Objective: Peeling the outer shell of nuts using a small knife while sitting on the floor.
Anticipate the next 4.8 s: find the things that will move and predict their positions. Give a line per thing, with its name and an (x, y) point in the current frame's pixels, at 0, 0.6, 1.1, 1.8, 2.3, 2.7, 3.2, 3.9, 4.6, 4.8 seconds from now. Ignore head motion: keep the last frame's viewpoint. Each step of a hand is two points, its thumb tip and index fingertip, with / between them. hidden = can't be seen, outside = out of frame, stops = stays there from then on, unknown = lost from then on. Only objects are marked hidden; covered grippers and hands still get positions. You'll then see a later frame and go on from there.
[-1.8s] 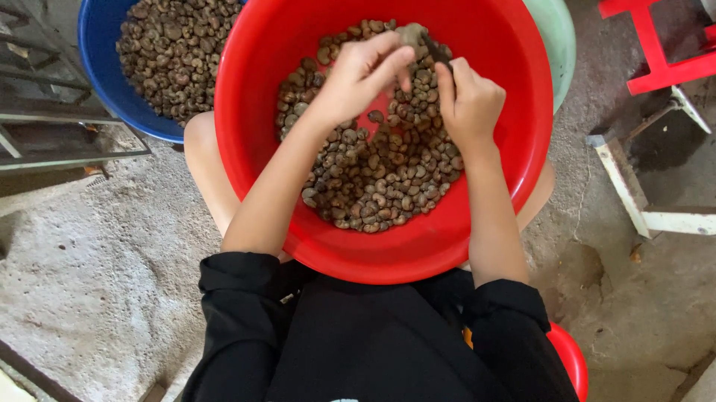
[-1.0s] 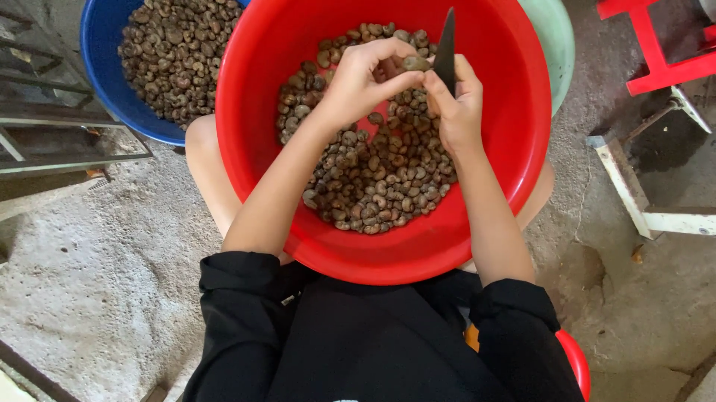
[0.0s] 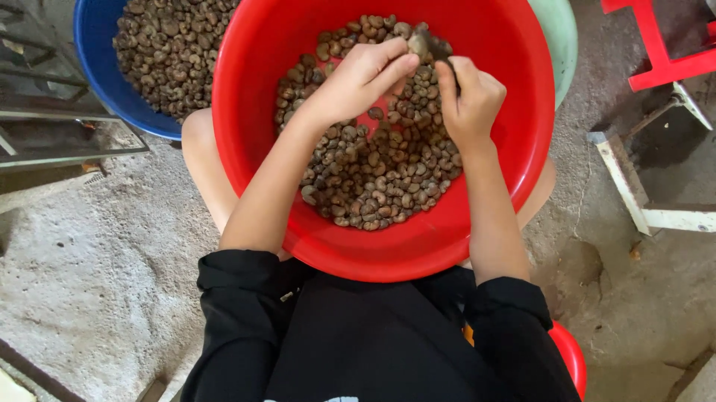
small dark-bladed knife: (441, 56) (582, 39) (481, 44) (437, 51) (447, 46) (434, 48) (429, 56) (428, 61) (444, 57) (439, 60)
grey-brown cashew nut: hidden hidden hidden (409, 55) (418, 44) (413, 38) (405, 38) (409, 43) (416, 73) (411, 76)
left hand: (411, 59)/(404, 78) (346, 106)/(343, 92) (348, 100)/(340, 102) (398, 65)/(415, 39) (413, 58)/(418, 51) (405, 53)/(416, 51) (402, 48)/(409, 46) (400, 53)/(411, 65) (400, 80)/(400, 62) (393, 76)/(399, 66)
right hand: (441, 63)/(445, 64) (563, 32)/(572, 27) (460, 46)/(470, 44) (417, 69)/(426, 55) (433, 61)/(433, 54) (438, 61)/(439, 56) (438, 67)/(438, 64) (434, 71)/(438, 69) (428, 80)/(428, 70) (421, 82)/(421, 75)

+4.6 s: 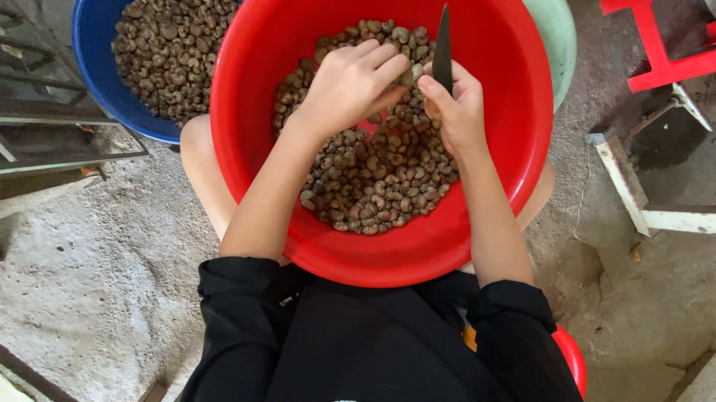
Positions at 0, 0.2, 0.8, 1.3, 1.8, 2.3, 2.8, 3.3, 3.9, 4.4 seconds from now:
small dark-bladed knife: (442, 58) (436, 61) (434, 61) (449, 58) (454, 58) (430, 63) (448, 58) (615, 52) (556, 39) (438, 59)
grey-brown cashew nut: (414, 75) (408, 78) (406, 50) (401, 61) (422, 65) (405, 70) (426, 79) hidden hidden hidden
left hand: (398, 82)/(397, 64) (390, 79)/(396, 68) (403, 63)/(399, 38) (396, 71)/(399, 49) (419, 80)/(419, 61) (402, 80)/(384, 76) (418, 94)/(406, 88) (427, 77)/(421, 36) (447, 202)/(436, 190) (418, 81)/(424, 85)
right hand: (426, 82)/(426, 71) (419, 84)/(419, 77) (426, 73)/(432, 77) (438, 70)/(439, 82) (443, 74)/(439, 78) (438, 68)/(447, 83) (416, 84)/(425, 64) (583, 38)/(613, 39) (524, 39)/(538, 42) (431, 74)/(424, 62)

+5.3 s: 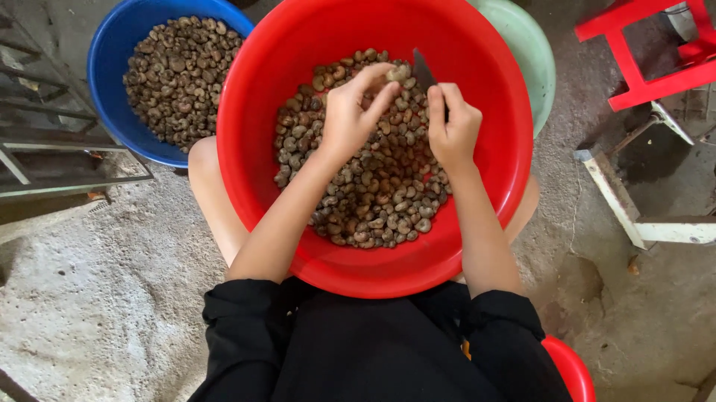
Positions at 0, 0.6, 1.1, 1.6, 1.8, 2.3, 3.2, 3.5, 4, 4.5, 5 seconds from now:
small dark-bladed knife: (426, 78) (412, 83) (421, 86) (435, 79) (438, 78) (445, 82) (434, 79) (428, 91) (440, 82) (442, 94) (440, 97)
grey-brown cashew nut: (398, 73) (387, 64) (392, 69) (417, 101) (422, 93) (419, 91) (406, 78) (402, 83) (416, 110) (408, 87) (406, 89)
left hand: (396, 86)/(392, 66) (383, 76)/(382, 57) (388, 80)/(386, 55) (405, 109)/(418, 90) (409, 108)/(419, 95) (410, 104)/(423, 101) (402, 90)/(411, 85) (399, 97)/(394, 75) (411, 119)/(414, 100) (409, 101)/(407, 92) (403, 98)/(404, 103)
right hand: (434, 92)/(430, 94) (423, 95)/(425, 100) (430, 93)/(435, 106) (430, 93)/(418, 96) (433, 92)/(423, 99) (427, 98)/(424, 88) (440, 90)/(442, 91) (434, 96)/(436, 101) (431, 101)/(427, 100) (439, 103)/(437, 102) (439, 104)/(441, 107)

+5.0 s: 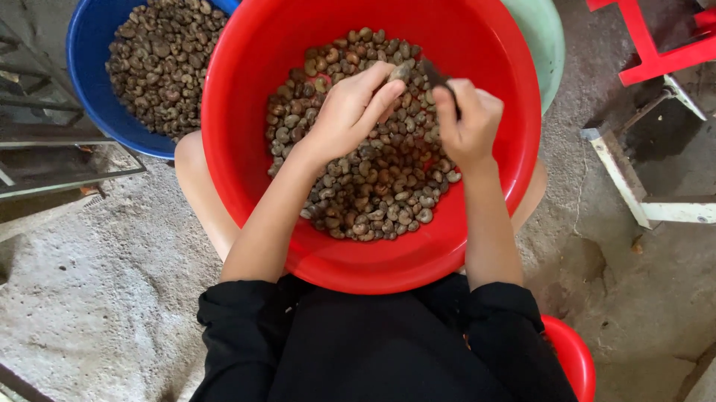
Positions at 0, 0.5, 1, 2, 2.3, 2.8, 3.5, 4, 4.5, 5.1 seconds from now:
small dark-bladed knife: (437, 80) (460, 65) (616, 60) (445, 69) (437, 71) (434, 79) (433, 82) (432, 81) (455, 74) (462, 75)
grey-brown cashew nut: (401, 74) (423, 93) (562, 64) hidden hidden hidden hidden hidden hidden hidden
grey-brown cashew nut: hidden hidden hidden hidden (418, 73) (413, 72) (413, 69) (412, 71) (425, 92) (423, 80)
left hand: (398, 84)/(399, 89) (423, 108)/(415, 105) (406, 135)/(395, 95) (396, 79)/(422, 72) (408, 78)/(420, 69) (408, 81)/(415, 81) (407, 79)/(412, 81) (399, 74)/(414, 84) (423, 105)/(417, 92) (416, 90)/(415, 78)
right hand: (436, 88)/(439, 92) (450, 78)/(441, 80) (590, 47)/(605, 50) (431, 85)/(437, 75) (422, 87)/(429, 69) (421, 93)/(427, 70) (438, 87)/(447, 99) (436, 87)/(445, 95) (438, 87)/(442, 91) (436, 86)/(441, 85)

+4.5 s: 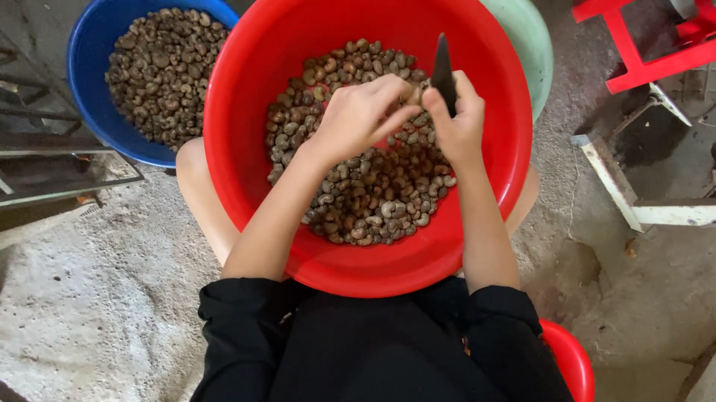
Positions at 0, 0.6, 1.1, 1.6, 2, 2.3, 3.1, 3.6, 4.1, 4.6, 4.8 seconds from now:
small dark-bladed knife: (443, 78) (450, 79) (429, 83) (441, 74) (446, 65) (434, 79) (579, 60) (458, 60) (409, 79) (426, 75) (428, 73)
grey-brown cashew nut: (415, 96) (413, 85) (399, 72) (415, 102) (414, 86) (405, 80) (524, 65) hidden hidden hidden hidden
left hand: (413, 108)/(407, 96) (406, 94)/(405, 82) (397, 82)/(391, 63) (414, 105)/(408, 91) (412, 99)/(410, 84) (403, 90)/(400, 76) (365, 119)/(368, 108) (397, 104)/(395, 86) (387, 81)/(388, 65) stops
right hand: (427, 91)/(431, 95) (425, 90)/(430, 89) (428, 89)/(432, 102) (427, 95)/(425, 89) (438, 86)/(432, 89) (444, 83)/(448, 102) (557, 55)/(579, 52) (460, 72)/(454, 78) (422, 91)/(423, 91) (437, 83)/(443, 94) (439, 82)/(445, 92)

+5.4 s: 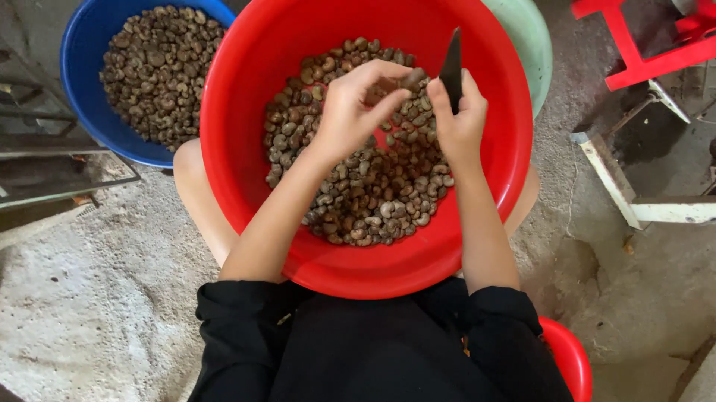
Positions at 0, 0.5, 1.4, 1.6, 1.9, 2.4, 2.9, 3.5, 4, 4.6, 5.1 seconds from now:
small dark-bladed knife: (451, 74) (445, 74) (414, 79) (419, 81) (440, 75) (421, 90) (423, 85) (444, 83) (597, 35) (439, 83) (428, 95)
grey-brown cashew nut: (413, 79) (421, 85) (388, 57) (394, 72) (417, 94) (394, 85) (399, 82) hidden hidden hidden hidden
left hand: (403, 95)/(409, 73) (413, 99)/(418, 74) (388, 71)/(385, 49) (395, 87)/(389, 66) (413, 106)/(420, 83) (392, 94)/(382, 88) (398, 90)/(385, 95) (423, 118)/(407, 111) (383, 193)/(392, 186) (419, 116)/(423, 105) (405, 91)/(414, 87)
right hand: (432, 85)/(433, 92) (426, 98)/(424, 82) (419, 95)/(418, 103) (419, 92)/(417, 107) (430, 98)/(423, 89) (425, 92)/(435, 104) (427, 92)/(438, 106) (420, 101)/(425, 92) (564, 34)/(568, 36) (425, 98)/(429, 95) (435, 102)/(433, 108)

